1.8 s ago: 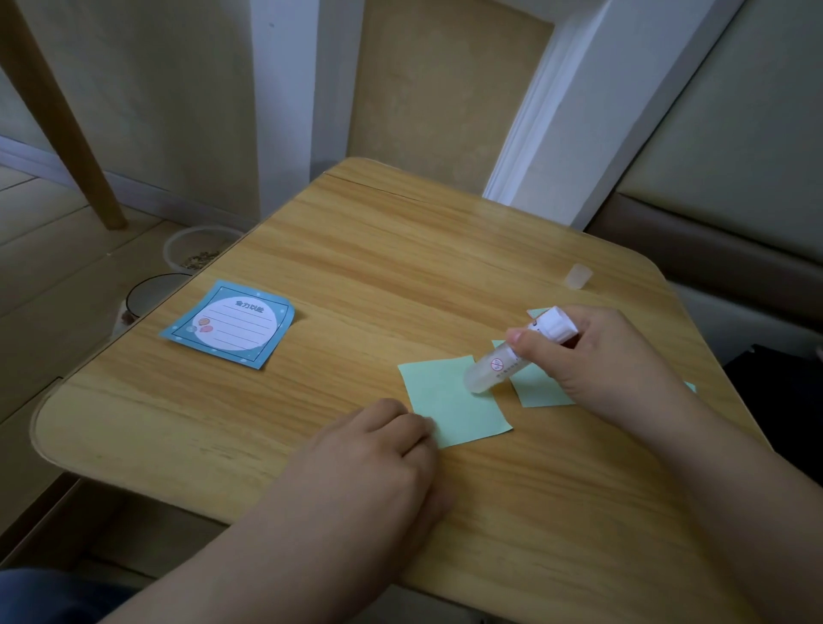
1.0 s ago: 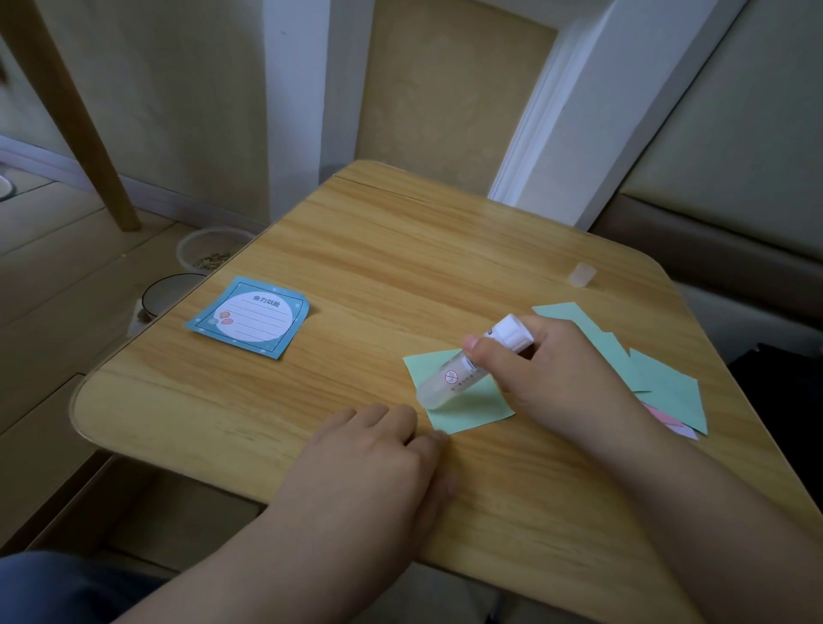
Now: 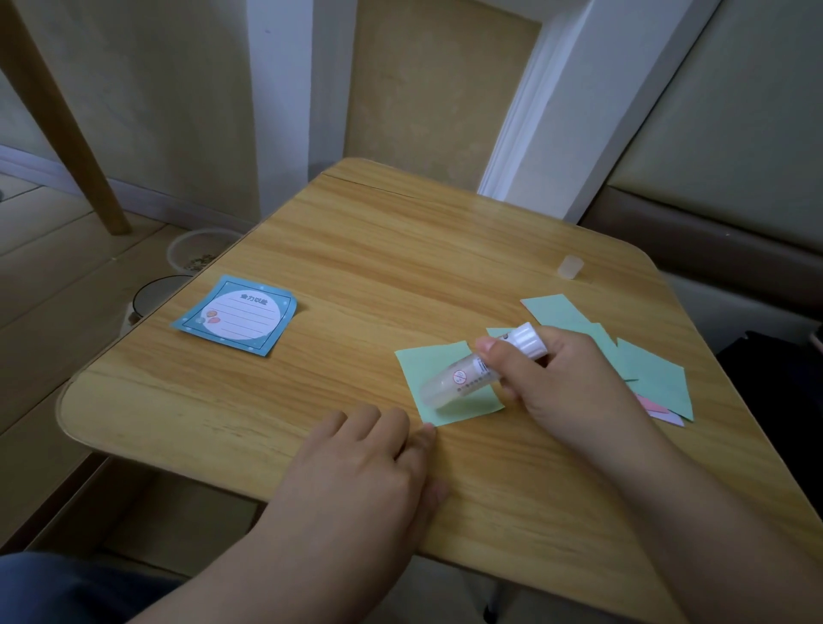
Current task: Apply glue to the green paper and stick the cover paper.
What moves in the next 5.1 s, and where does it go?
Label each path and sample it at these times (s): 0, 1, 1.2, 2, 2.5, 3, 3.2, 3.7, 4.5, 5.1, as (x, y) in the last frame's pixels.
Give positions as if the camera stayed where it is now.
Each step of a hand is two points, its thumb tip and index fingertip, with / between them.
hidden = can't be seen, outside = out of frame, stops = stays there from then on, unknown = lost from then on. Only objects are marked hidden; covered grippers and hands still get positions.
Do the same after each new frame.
glue stick: (482, 367) (542, 383) (542, 382) (498, 380) (489, 386) (542, 383) (553, 382) (502, 275) (435, 254) (426, 237)
blue patterned cover paper: (239, 315) (239, 315) (239, 315) (239, 315) (239, 315) (239, 315) (239, 315) (239, 315) (258, 308) (317, 324)
left hand: (433, 480)/(412, 435) (432, 482)/(409, 438) (436, 481)/(409, 442) (436, 482)/(404, 448) (434, 482)/(403, 447) (435, 483)/(404, 447) (437, 484)/(406, 452) (410, 394)/(390, 371) (288, 304)/(260, 247) (313, 268)/(310, 276)
right hand: (475, 337)/(489, 384) (541, 354)/(549, 398) (540, 353)/(550, 398) (501, 346)/(499, 379) (488, 355)/(500, 388) (540, 353)/(544, 383) (549, 354)/(551, 382) (499, 286)/(478, 280) (409, 274)/(422, 253) (373, 317)/(382, 284)

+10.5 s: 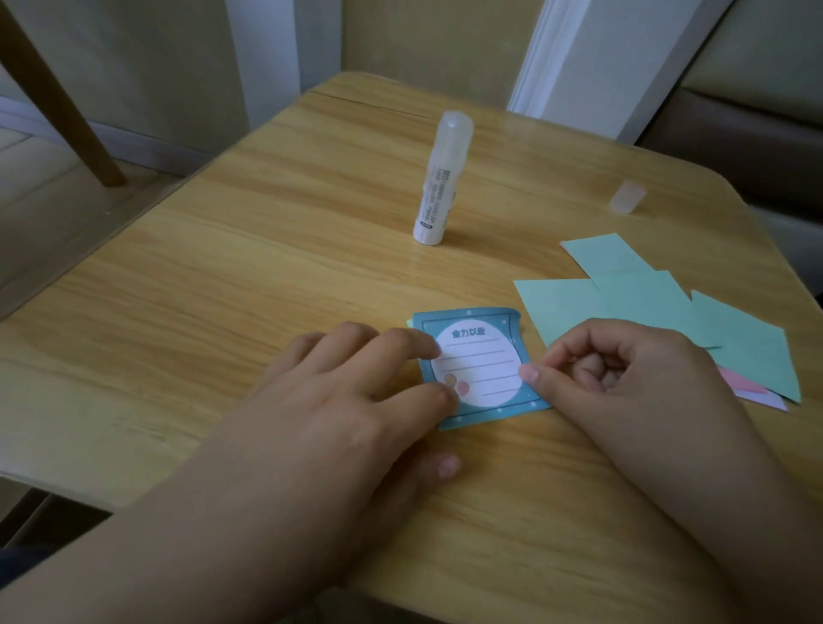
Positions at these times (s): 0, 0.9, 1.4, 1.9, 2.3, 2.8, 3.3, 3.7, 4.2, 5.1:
blue patterned cover paper: (476, 365) (473, 375) (492, 383) (516, 353) (535, 354) (543, 346) (547, 324) (556, 405) (584, 388) (571, 393)
left hand: (468, 445)/(456, 388) (469, 363)/(425, 304) (485, 367)/(459, 265) (492, 304)/(493, 338) (507, 306)/(519, 344) (546, 336)/(535, 376) (537, 346)/(523, 356) (547, 351)/(540, 367) (551, 316)/(559, 355) (545, 304)/(528, 361)
right hand: (514, 372)/(546, 386) (485, 411)/(466, 349) (498, 367)/(511, 286) (581, 328)/(530, 316) (592, 322)/(545, 355) (605, 302)/(560, 334) (564, 359)/(517, 334) (612, 368)/(542, 326) (613, 349)/(549, 324) (597, 355)/(542, 348)

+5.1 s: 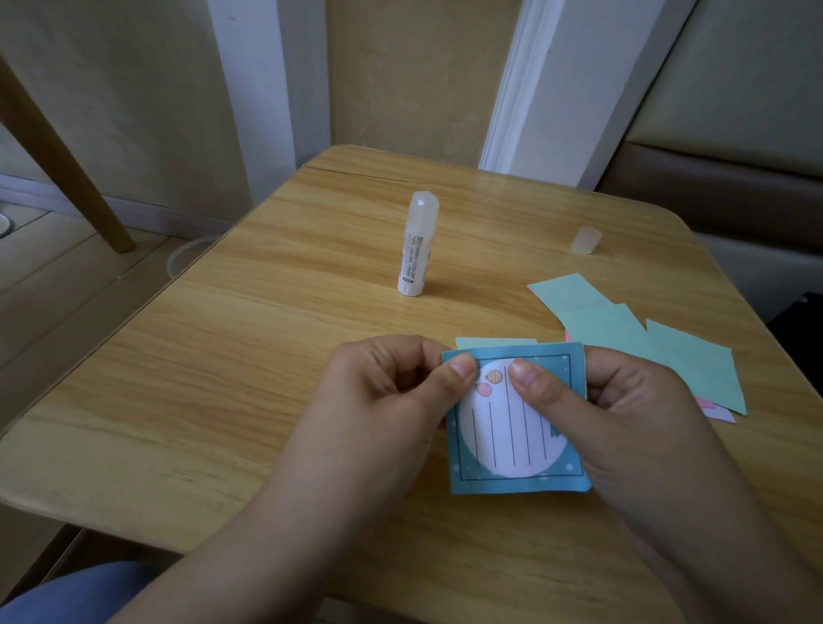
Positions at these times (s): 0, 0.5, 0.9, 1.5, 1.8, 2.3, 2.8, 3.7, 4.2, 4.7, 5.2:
blue patterned cover paper: (517, 418) (517, 416) (518, 415) (520, 413) (517, 410) (517, 410) (538, 424) (520, 436) (522, 432) (520, 423) (513, 414)
left hand: (492, 349)/(486, 394) (497, 346)/(483, 391) (486, 355)/(490, 386) (492, 349)/(463, 404) (504, 358)/(467, 404) (473, 362)/(460, 409) (511, 354)/(499, 404) (528, 382)/(506, 405) (492, 365)/(479, 404) (495, 379)/(493, 410) (478, 375)/(490, 408)
right hand: (525, 387)/(495, 383) (529, 386)/(497, 379) (534, 387)/(500, 377) (544, 373)/(507, 386) (542, 372)/(507, 378) (540, 358)/(522, 403) (540, 384)/(506, 375) (551, 387)/(530, 392) (548, 381)/(525, 393) (550, 387)/(518, 381) (522, 403)/(483, 376)

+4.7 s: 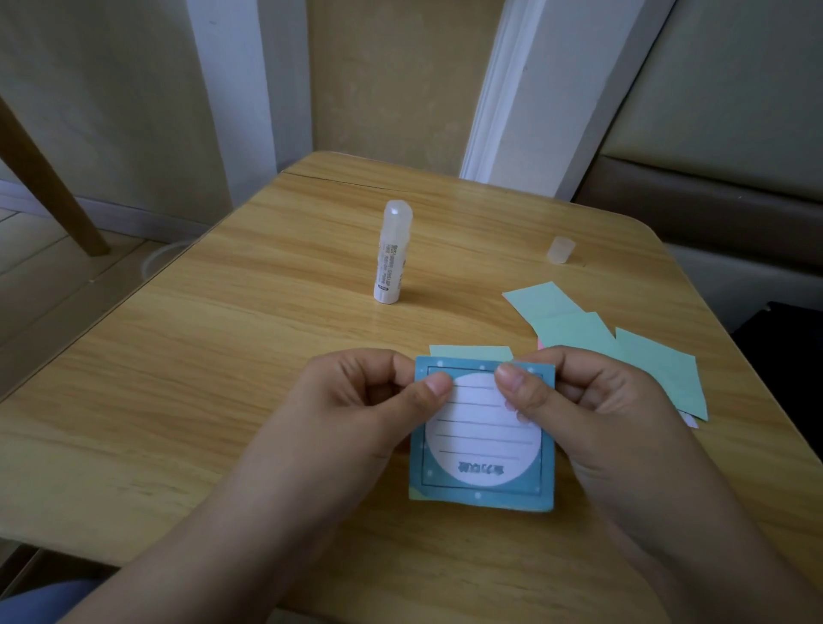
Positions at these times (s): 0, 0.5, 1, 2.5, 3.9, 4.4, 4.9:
blue patterned cover paper: (482, 432) (477, 423) (481, 405) hidden hidden hidden hidden
left hand: (457, 388)/(457, 419) (443, 384)/(455, 417) (468, 396)/(487, 404) (370, 483)/(377, 463) (392, 496)/(376, 473) (396, 500)/(373, 467) (385, 502)/(372, 469)
right hand: (510, 396)/(483, 390) (483, 412)/(449, 385) (489, 396)/(465, 383) (456, 460)/(407, 434) (467, 468)/(415, 429) (460, 515)/(401, 470) (493, 520)/(430, 475)

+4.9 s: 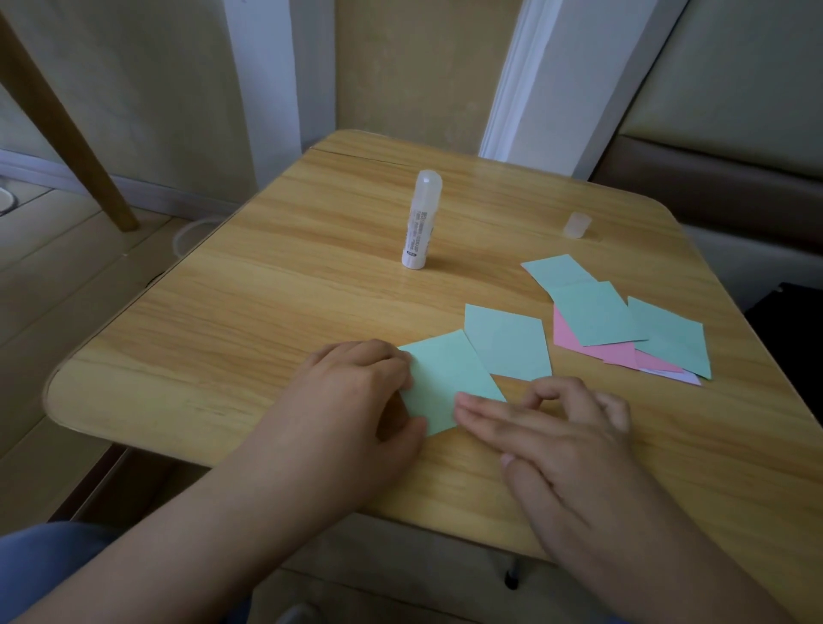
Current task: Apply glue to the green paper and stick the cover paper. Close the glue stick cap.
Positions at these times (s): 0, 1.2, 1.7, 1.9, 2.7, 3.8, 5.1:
blue patterned cover paper: hidden (488, 410) (464, 394) (461, 394) (465, 395) (477, 390) (479, 311)
left hand: (419, 428)/(404, 407) (365, 371)/(400, 370) (432, 447)/(439, 420) (433, 445)/(437, 428) (433, 436)/(425, 429) (442, 431)/(431, 431) (435, 283)/(405, 240)
right hand: (514, 442)/(457, 409) (487, 385)/(481, 407) (446, 395)/(443, 360) (500, 385)/(452, 349) (512, 401)/(471, 381) (515, 389)/(459, 356) (513, 338)/(489, 299)

